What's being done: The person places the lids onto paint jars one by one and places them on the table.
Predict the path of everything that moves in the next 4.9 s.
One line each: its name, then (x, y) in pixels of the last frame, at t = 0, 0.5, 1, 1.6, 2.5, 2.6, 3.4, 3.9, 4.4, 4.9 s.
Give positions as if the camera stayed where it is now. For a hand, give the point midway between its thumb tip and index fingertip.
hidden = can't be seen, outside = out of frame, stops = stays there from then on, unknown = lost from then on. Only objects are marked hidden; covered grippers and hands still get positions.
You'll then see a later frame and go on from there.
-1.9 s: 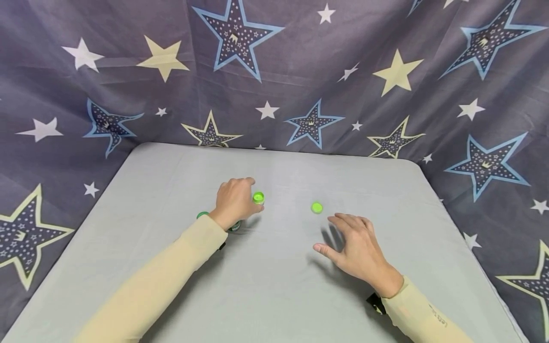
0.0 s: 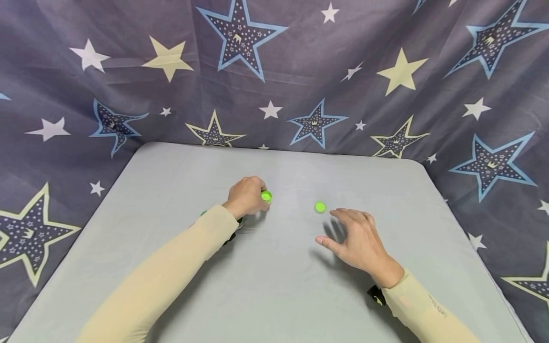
lime green paint jar: (266, 198) (265, 204) (268, 212) (271, 221) (268, 235) (267, 236) (266, 242) (267, 242) stops
lime green jar lid: (320, 207) (320, 207) (320, 207) (320, 207) (320, 207) (320, 207) (321, 206) (317, 208) (314, 213) (312, 218)
left hand: (260, 201) (260, 207) (263, 216) (267, 226) (264, 239) (264, 240) (262, 245) (263, 245) (265, 247) (268, 245)
right hand: (317, 225) (317, 219) (317, 213) (315, 206) (313, 205) (312, 205) (311, 208) (309, 209) (306, 214) (303, 219)

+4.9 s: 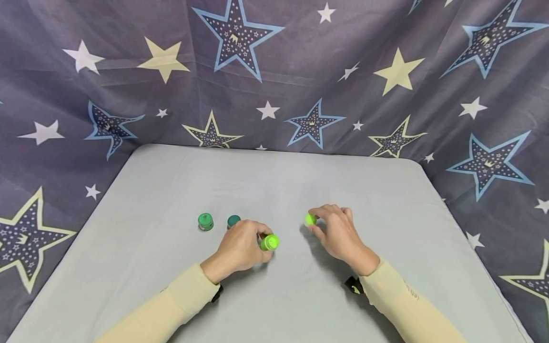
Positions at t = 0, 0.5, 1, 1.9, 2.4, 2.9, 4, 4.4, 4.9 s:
lime green jar lid: (311, 219) (306, 224) (299, 231) (290, 240) stops
right hand: (302, 220) (297, 225) (291, 232) (283, 240) (280, 241) stops

